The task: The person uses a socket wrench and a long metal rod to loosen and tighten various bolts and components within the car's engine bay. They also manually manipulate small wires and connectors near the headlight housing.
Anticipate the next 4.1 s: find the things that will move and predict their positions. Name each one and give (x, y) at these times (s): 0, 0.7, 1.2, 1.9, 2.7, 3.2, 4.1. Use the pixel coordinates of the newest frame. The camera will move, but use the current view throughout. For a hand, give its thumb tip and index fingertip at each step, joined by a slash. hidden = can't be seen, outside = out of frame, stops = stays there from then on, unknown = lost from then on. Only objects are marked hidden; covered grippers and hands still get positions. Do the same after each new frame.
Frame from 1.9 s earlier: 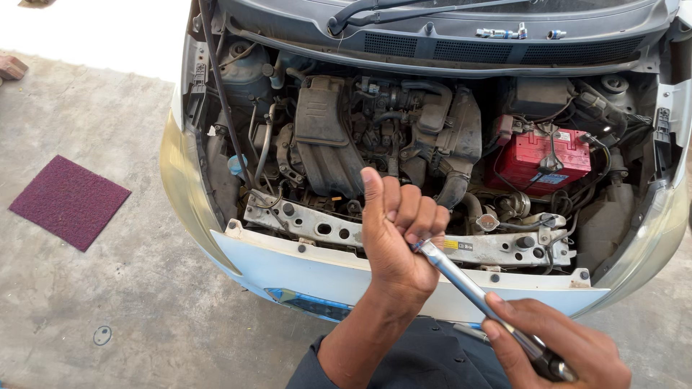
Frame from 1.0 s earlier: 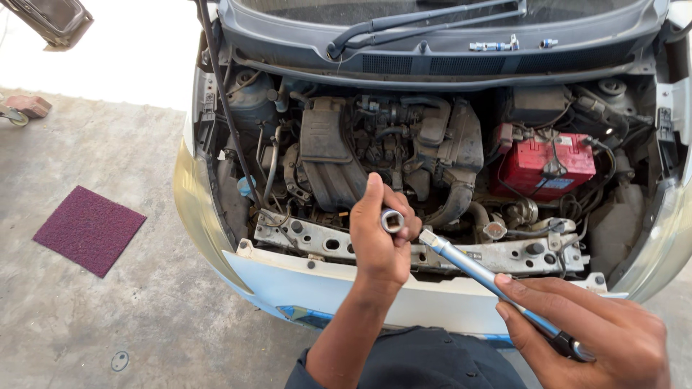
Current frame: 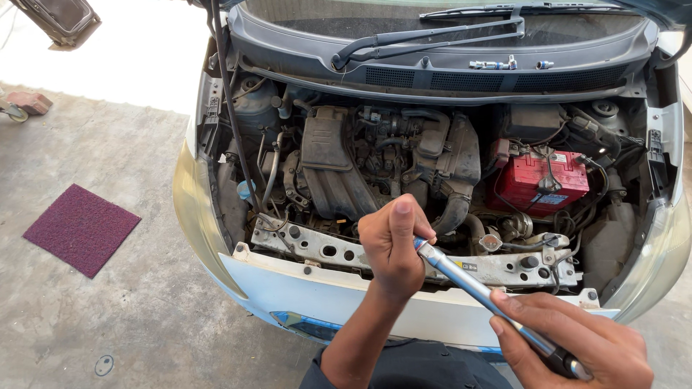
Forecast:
long chrome socket wrench with extension: (497, 306) (481, 313) (519, 291) (435, 261) (432, 154) (415, 165) (406, 177)
left hand: (400, 204)/(426, 236) (388, 210)/(422, 240) (380, 217)/(411, 210) (387, 255)/(379, 265) (397, 158)/(399, 153) (389, 165)/(390, 163) (399, 165)/(395, 173)
right hand: (499, 321)/(504, 296) (483, 326)/(485, 301) (480, 284)/(478, 261) (476, 295)/(485, 303) (444, 166)/(458, 179) (426, 169)/(439, 177) (404, 190)/(405, 198)

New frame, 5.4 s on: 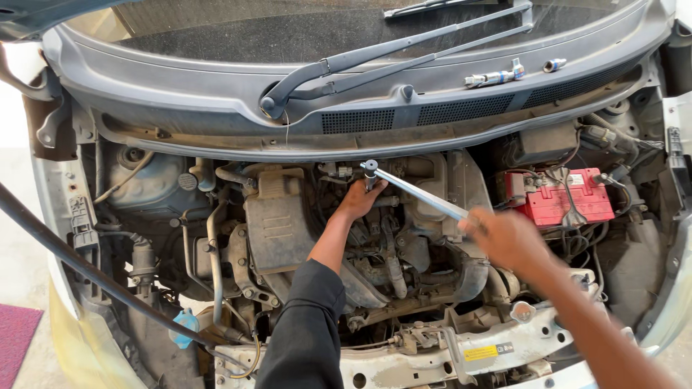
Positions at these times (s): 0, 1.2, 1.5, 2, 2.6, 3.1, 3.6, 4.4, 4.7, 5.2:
long chrome socket wrench with extension: (424, 198) (426, 195) (427, 196) (429, 201) (417, 214) (407, 223) (417, 221) (410, 228) (387, 234) (419, 219)
right hand: (465, 225)/(476, 230) (471, 218)/(477, 216) (469, 220)/(475, 218) (469, 228)/(475, 225) (443, 262)/(450, 265) (423, 269)/(428, 277) (434, 277)/(430, 283) (420, 277)/(417, 282) (380, 288)/(379, 288) (436, 270)/(430, 264)

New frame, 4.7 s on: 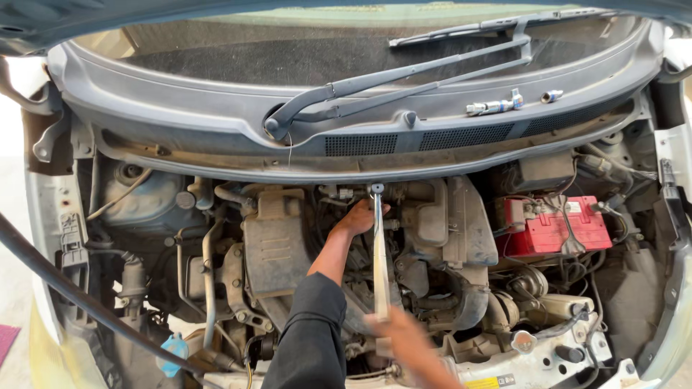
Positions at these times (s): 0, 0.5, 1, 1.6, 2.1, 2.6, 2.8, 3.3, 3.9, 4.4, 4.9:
long chrome socket wrench with extension: (381, 259) (412, 244) (434, 223) (386, 254) (414, 250) (416, 232) (420, 215) (362, 263) (383, 276) (377, 268) (394, 248)
left hand: (390, 207)/(386, 207) (389, 209)/(387, 207) (389, 209)/(386, 210) (388, 212)/(384, 216) (387, 216)/(386, 213) (382, 208)/(381, 208) (382, 208)/(378, 211) (368, 202)/(360, 214) (336, 216)/(337, 220) (330, 209)/(335, 215) (343, 208)/(341, 215)
right hand: (373, 316)/(372, 315) (429, 297)/(424, 291) (486, 269)/(483, 267) (388, 317)/(388, 308) (432, 307)/(425, 299) (460, 282)/(455, 273) (473, 248)/(466, 244) (365, 335)/(369, 332) (444, 300)/(438, 286) (435, 289)/(426, 279) (442, 275)/(437, 267)

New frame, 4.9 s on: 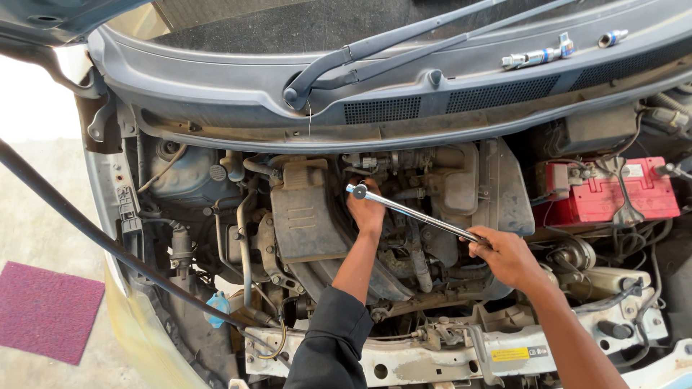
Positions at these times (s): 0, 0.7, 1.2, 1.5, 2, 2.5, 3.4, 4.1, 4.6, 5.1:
long chrome socket wrench with extension: (422, 217) (421, 195) (371, 230) (416, 208) (415, 203) (411, 208) (402, 216) (372, 244) (418, 168) (368, 242)
left hand: (369, 177)/(368, 184) (377, 165)/(363, 166) (370, 161)/(365, 165) (376, 167)/(371, 170) (374, 173)/(372, 178) (375, 172)/(371, 176) (375, 169)/(370, 173) (374, 170)/(370, 176) stops
right hand: (472, 246)/(468, 237) (469, 229)/(466, 216) (392, 291)/(383, 304) (460, 255)/(464, 254) (454, 242)/(454, 241) (447, 250)/(451, 248) (436, 265)/(438, 257) (372, 296)/(373, 277) (465, 171)/(466, 166) (370, 297)/(373, 281)

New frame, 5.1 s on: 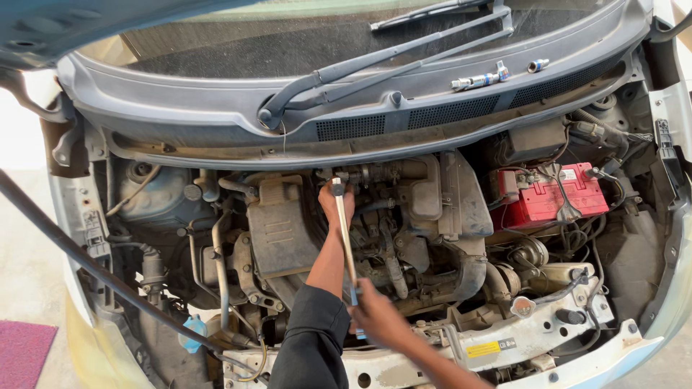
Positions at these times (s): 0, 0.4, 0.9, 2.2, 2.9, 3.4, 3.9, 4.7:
long chrome socket wrench with extension: (348, 254) (379, 176) (337, 243) (344, 236) (510, 319) (460, 255) (441, 253) (458, 242)
chrome socket with blue band: hidden hidden hidden hidden (460, 296) (415, 246) (409, 249) hidden
left hand: (348, 187)/(342, 192) (343, 187)/(339, 188) (342, 185)/(336, 188) (345, 181)/(338, 185) (458, 303)/(455, 289) (444, 289)/(429, 249) (434, 286)/(416, 245) (411, 225)/(405, 240)
right hand: (354, 306)/(356, 291) (431, 172)/(435, 168) (346, 314)/(350, 298) (349, 291)/(355, 293) (488, 314)/(494, 314) (446, 256)/(454, 253) (430, 254)/(438, 250) (496, 259)/(513, 258)

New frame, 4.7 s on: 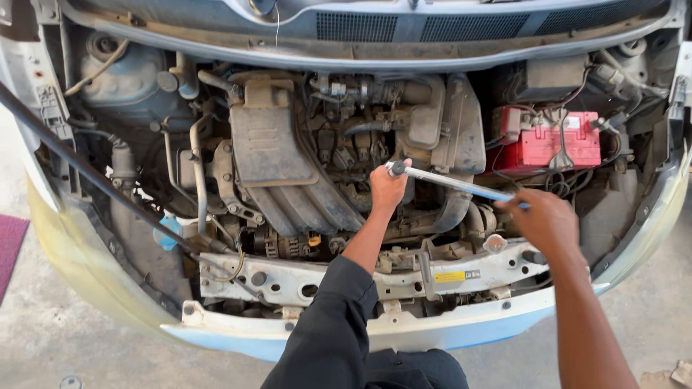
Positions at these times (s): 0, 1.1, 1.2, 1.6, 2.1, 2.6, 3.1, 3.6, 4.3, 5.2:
long chrome socket wrench with extension: (456, 185) (451, 188) (439, 212) (418, 227) (421, 228) (464, 192) (438, 217) (438, 209) (423, 216) (428, 210)
left hand: (410, 162)/(401, 177) (406, 169)/(400, 178) (405, 169)/(402, 177) (406, 172)/(397, 184) (408, 176)/(404, 181) (421, 182)/(408, 192) (421, 178)/(411, 188) (420, 178)/(410, 189) (419, 177)/(410, 187) (418, 181)/(419, 175)
right hand: (493, 205)/(509, 206) (500, 214)/(507, 215) (469, 259)/(474, 254) (451, 295)/(450, 279) (427, 275)/(425, 262) (504, 203)/(506, 199) (448, 239)/(460, 240) (439, 227)/(459, 228) (418, 227)/(428, 255) (390, 193)/(397, 179)

